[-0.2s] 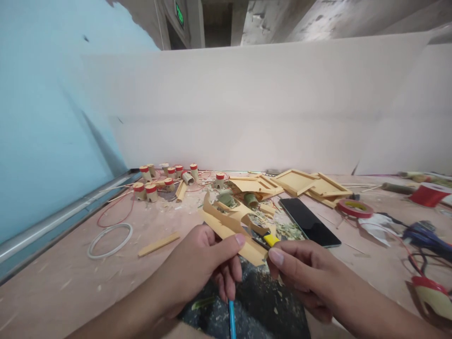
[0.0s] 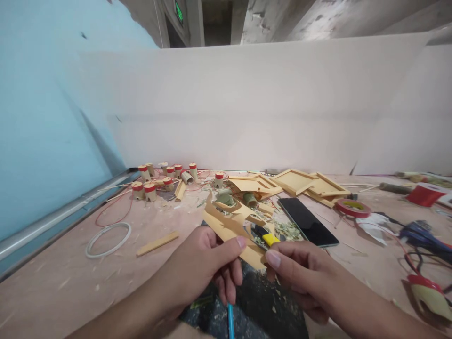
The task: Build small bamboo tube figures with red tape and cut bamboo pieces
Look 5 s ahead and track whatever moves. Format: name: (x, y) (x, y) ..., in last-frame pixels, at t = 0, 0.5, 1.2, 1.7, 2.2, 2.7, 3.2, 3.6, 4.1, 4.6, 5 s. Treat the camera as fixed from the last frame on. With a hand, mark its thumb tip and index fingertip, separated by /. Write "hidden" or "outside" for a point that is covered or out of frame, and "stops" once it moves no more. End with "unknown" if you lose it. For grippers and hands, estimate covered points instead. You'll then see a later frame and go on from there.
tan folded cardboard strip: (234, 237) (235, 240) (235, 239) (242, 251) (243, 253) (250, 262) (257, 262) (266, 272) (277, 286) (271, 284) (277, 289)
tan cardboard scrap with round cutouts: (235, 217) (237, 218) (238, 217) (245, 230) (246, 233) (253, 241) (258, 240) stops
left hand: (263, 238)/(239, 286) (264, 239)/(242, 289) (264, 237)/(242, 286) (273, 248)/(248, 301) (275, 250)/(248, 303) (284, 261)/(254, 320) (281, 261)/(254, 300) (271, 247)/(247, 294) (277, 258)/(253, 317) (273, 252)/(250, 309) (279, 261)/(259, 311)
right hand: (258, 248)/(274, 282) (255, 247)/(274, 282) (257, 246)/(272, 282) (255, 245)/(273, 280) (256, 248)/(273, 282) (256, 250)/(267, 285) (254, 247)/(267, 281) (256, 247)/(266, 283) (258, 248)/(273, 296) (257, 247)/(264, 285) (255, 250)/(268, 292)

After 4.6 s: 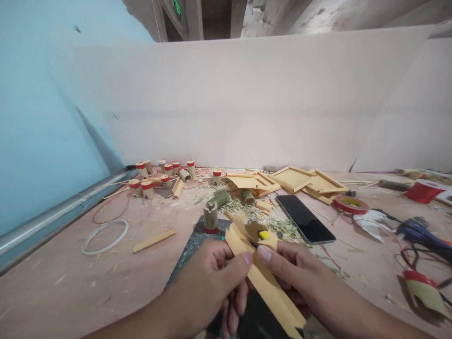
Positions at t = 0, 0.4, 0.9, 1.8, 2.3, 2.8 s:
tan folded cardboard strip: (264, 280) (271, 285) (275, 290) (276, 292) (265, 267) (237, 231)
tan cardboard scrap with round cutouts: (254, 234) (256, 234) (260, 237) (263, 238) (253, 212) (254, 214)
left hand: (266, 248)/(243, 304) (273, 257)/(252, 307) (275, 261)/(261, 310) (278, 275)/(263, 326) (270, 247)/(247, 295) (241, 224)/(232, 233)
right hand: (250, 243)/(258, 281) (249, 246)/(262, 288) (254, 245)/(263, 290) (253, 243)/(258, 281) (294, 183)/(280, 205) (255, 263)/(269, 272)

